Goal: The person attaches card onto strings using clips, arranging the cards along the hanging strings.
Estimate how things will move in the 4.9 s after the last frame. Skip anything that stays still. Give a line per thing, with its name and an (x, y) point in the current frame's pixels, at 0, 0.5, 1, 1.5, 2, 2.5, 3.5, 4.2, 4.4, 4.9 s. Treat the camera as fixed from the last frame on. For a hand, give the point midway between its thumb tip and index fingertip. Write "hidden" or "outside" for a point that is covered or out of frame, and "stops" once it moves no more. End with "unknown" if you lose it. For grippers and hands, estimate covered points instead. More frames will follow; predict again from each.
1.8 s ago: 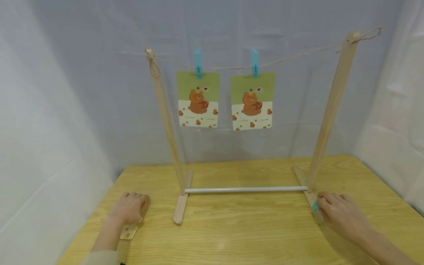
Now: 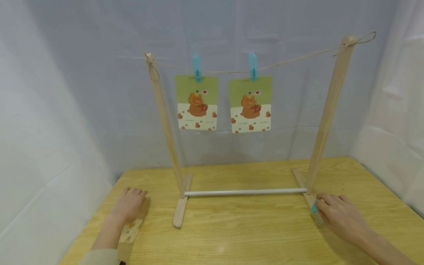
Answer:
yellow cartoon card: (134, 221) (134, 221) (134, 219) (133, 217) (133, 215) (134, 207) (145, 197) (158, 198) (164, 197) (170, 197)
left hand: (143, 195) (140, 195) (138, 199) (139, 192) (137, 193) (137, 190) (140, 188) (149, 193) (153, 193) (161, 191)

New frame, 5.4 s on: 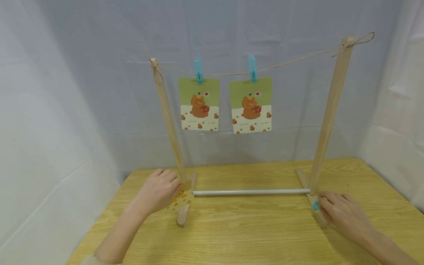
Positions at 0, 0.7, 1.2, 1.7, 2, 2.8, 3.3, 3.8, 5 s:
yellow cartoon card: (180, 195) (191, 192) (200, 191) (215, 185) (221, 185) (230, 188) (238, 189) (248, 186) (276, 182)
blue clothespin: (316, 205) (317, 205) (319, 206) (318, 205) (319, 204) (320, 202) (321, 195) (321, 192) (323, 191)
left hand: (175, 184) (185, 183) (190, 182) (207, 178) (210, 178) (217, 179) (224, 178) (238, 178) (265, 170)
right hand: (310, 206) (311, 205) (313, 205) (312, 204) (314, 204) (314, 201) (313, 196) (315, 193) (315, 193)

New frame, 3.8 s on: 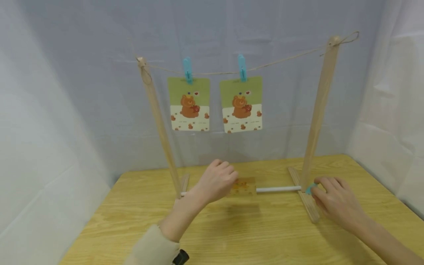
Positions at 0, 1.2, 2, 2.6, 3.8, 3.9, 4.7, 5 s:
yellow cartoon card: (240, 185) (268, 181) (282, 169) (286, 162) (300, 153) (300, 152) (296, 148) (297, 143)
blue clothespin: (311, 189) (312, 189) (317, 180) (317, 176) (330, 151) (329, 149) (331, 139) (333, 138)
left hand: (230, 177) (256, 169) (269, 160) (272, 151) (288, 142) (289, 140) (284, 132) (280, 129)
right hand: (305, 191) (305, 191) (310, 183) (310, 178) (323, 154) (325, 152) (324, 144) (327, 144)

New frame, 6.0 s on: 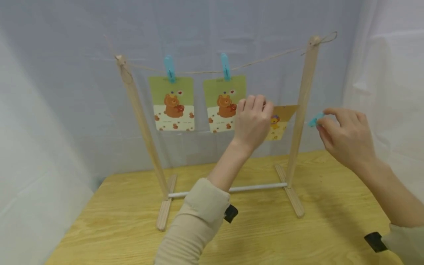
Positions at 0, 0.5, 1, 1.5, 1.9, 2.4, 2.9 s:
yellow cartoon card: (275, 123) (274, 117) (274, 115) (273, 112) (272, 109) (274, 104) (272, 100)
blue clothespin: (316, 121) (314, 109) (316, 101) (309, 92) (306, 89) (308, 77) (306, 72)
left hand: (262, 106) (258, 101) (257, 99) (254, 96) (253, 94) (253, 89) (252, 86)
right hand: (310, 125) (309, 108) (309, 100) (303, 90) (301, 87) (306, 77) (305, 71)

